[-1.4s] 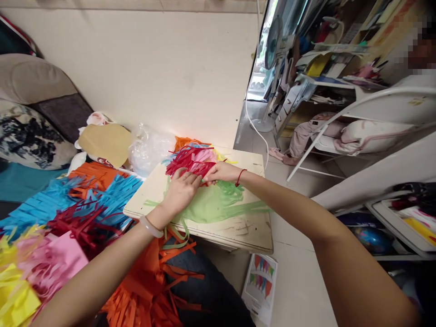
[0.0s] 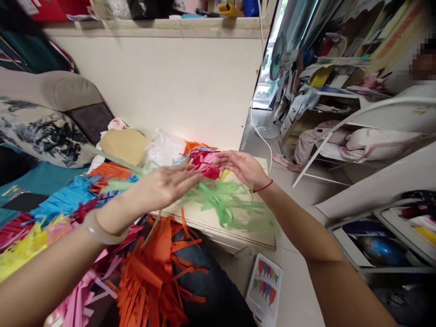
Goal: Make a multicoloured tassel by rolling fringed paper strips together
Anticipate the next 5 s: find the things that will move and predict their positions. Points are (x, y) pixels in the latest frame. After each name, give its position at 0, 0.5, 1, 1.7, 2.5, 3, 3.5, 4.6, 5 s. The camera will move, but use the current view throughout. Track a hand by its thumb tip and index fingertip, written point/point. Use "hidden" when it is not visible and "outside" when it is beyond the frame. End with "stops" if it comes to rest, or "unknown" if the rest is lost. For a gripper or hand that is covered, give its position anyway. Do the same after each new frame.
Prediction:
green fringed paper tassel: (203, 186) (205, 189) (195, 210) (195, 204) (154, 186) (159, 189) (176, 179) (178, 167) (186, 160)
green fringed paper tassel: (235, 211) (235, 211) (235, 211) (235, 211) (235, 211) (235, 211) (235, 211) (235, 211) (209, 190)
left hand: (190, 177)/(197, 170) (196, 190)/(206, 182) (195, 179)/(195, 174) (189, 184)/(191, 179) (134, 174)/(140, 175) (148, 178)/(153, 179) (185, 190)/(187, 188) (187, 180)/(187, 171) (193, 201)/(196, 204)
right hand: (225, 153)/(210, 161) (204, 192)/(199, 199) (185, 198)/(178, 202) (186, 197)/(182, 202) unknown

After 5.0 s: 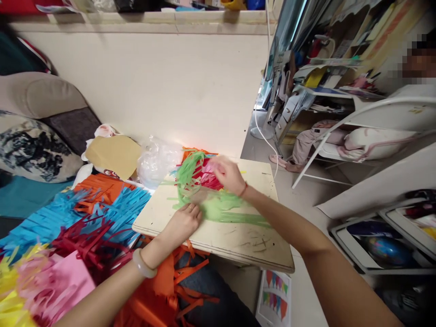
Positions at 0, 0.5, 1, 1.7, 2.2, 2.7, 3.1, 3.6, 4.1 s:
green fringed paper tassel: (217, 208) (228, 227) (226, 237) (234, 248) (230, 246) (226, 234) (224, 227) (230, 227) (230, 226)
left hand: (197, 217)/(200, 220) (224, 248)/(225, 254) (202, 240)/(207, 224) (217, 244)/(196, 258) (215, 208)/(224, 205) (219, 255)/(227, 238) (212, 230)/(206, 239) (222, 243)/(233, 227) (221, 247)/(232, 228)
right hand: (214, 168)/(208, 164) (245, 213)/(237, 199) (243, 248)/(229, 241) (260, 262)/(245, 254) (251, 256)/(238, 252) (241, 248)/(232, 240) (239, 218)/(242, 222) stops

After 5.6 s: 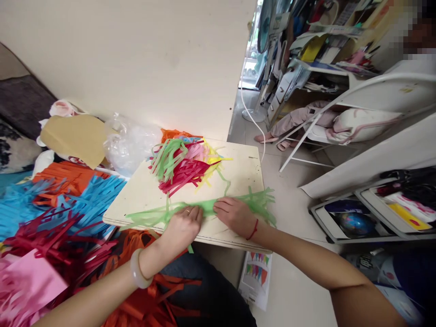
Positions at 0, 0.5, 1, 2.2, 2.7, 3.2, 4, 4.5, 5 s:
left hand: (194, 216)/(199, 214) (188, 206)/(185, 210) (185, 206)/(183, 208) (193, 209)/(195, 213) (186, 210)/(185, 214) (185, 206)/(182, 207) (197, 206)/(196, 210) (192, 212)/(193, 214) (187, 210)/(185, 212)
right hand: (215, 213)/(213, 212) (218, 200)/(223, 203) (217, 199)/(223, 201) (202, 207)/(204, 207) (217, 200)/(220, 203) (217, 199)/(220, 200) (206, 206)/(204, 202) (216, 207)/(218, 210) (220, 204)/(223, 207)

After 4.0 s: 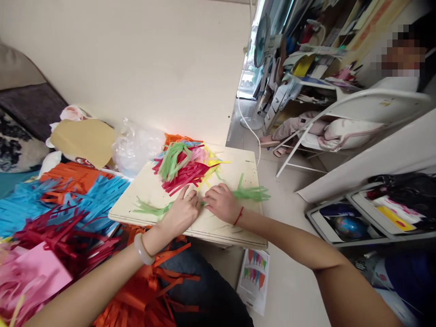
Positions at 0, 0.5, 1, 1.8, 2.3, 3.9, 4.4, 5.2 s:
green fringed paper tassel: (202, 203) (203, 202) (202, 200) (204, 205) (205, 227) (100, 203) (101, 213) (107, 205)
left hand: (197, 204)/(196, 208) (192, 210)/(194, 212) (188, 207)/(186, 210) (193, 210)/(192, 215) (190, 207)/(203, 198) (118, 181)/(127, 188) (127, 182)/(136, 191) (154, 187)/(160, 198)
right hand: (205, 204)/(204, 201) (215, 205)/(217, 208) (219, 203)/(221, 206) (215, 201)/(215, 205) (199, 218)/(201, 231) unknown

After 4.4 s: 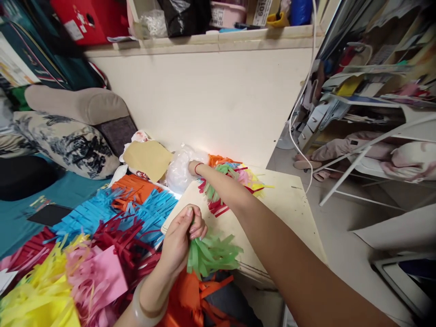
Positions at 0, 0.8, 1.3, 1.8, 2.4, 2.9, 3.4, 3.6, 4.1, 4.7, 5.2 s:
green fringed paper tassel: (217, 184) (217, 184) (217, 184) (217, 184) (217, 184) (221, 182) (257, 205) (266, 211) stops
green fringed paper tassel: (206, 250) (224, 252) (302, 297) (308, 285) (285, 279) (248, 228) (254, 237) stops
red paper tassel: (218, 204) (218, 204) (218, 204) (218, 204) (218, 204) (218, 204) (231, 191) (234, 196) (241, 209) (249, 203) (249, 203)
pink paper tassel: (243, 176) (243, 176) (243, 176) (243, 176) (243, 176) (243, 176) (243, 176) (243, 176) (243, 176) (231, 181) (218, 177)
yellow paper tassel: (255, 183) (255, 183) (255, 183) (255, 183) (255, 183) (255, 183) (255, 183) (255, 183) (255, 183) (250, 187) (245, 188)
left hand: (194, 207)/(200, 217) (217, 215)/(220, 226) (241, 239)/(241, 249) (242, 233)/(243, 231) (240, 224)/(235, 229) (224, 169)/(219, 165) (239, 205)/(234, 206) (234, 173)/(234, 171) (235, 205)/(235, 205) (223, 178)/(225, 180) (215, 174)/(211, 174)

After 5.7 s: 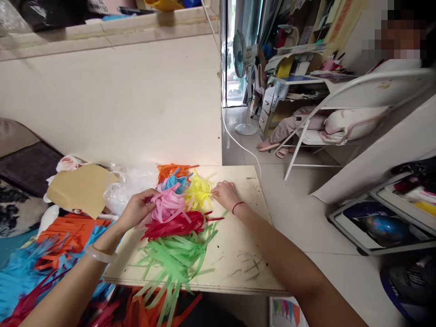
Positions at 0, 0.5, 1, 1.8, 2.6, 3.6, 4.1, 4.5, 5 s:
pink paper tassel: (167, 204) (165, 199) (165, 199) (165, 199) (165, 199) (170, 200) (168, 200) (160, 194) (164, 195)
left hand: (160, 202)/(161, 201) (182, 261)/(184, 228) (180, 223)/(179, 205) (181, 240)/(179, 209) (186, 261)/(190, 230) (169, 213)/(176, 201) (168, 198)/(173, 181) (148, 190)/(148, 189) (155, 191)/(163, 186)
right hand: (211, 194)/(211, 195) (215, 192)/(214, 191) (206, 194)/(202, 185) (214, 187)/(208, 184) (214, 188)/(202, 182) (206, 200)/(200, 194) (207, 200)/(201, 194) (211, 195)/(204, 196) (217, 193)/(208, 186)

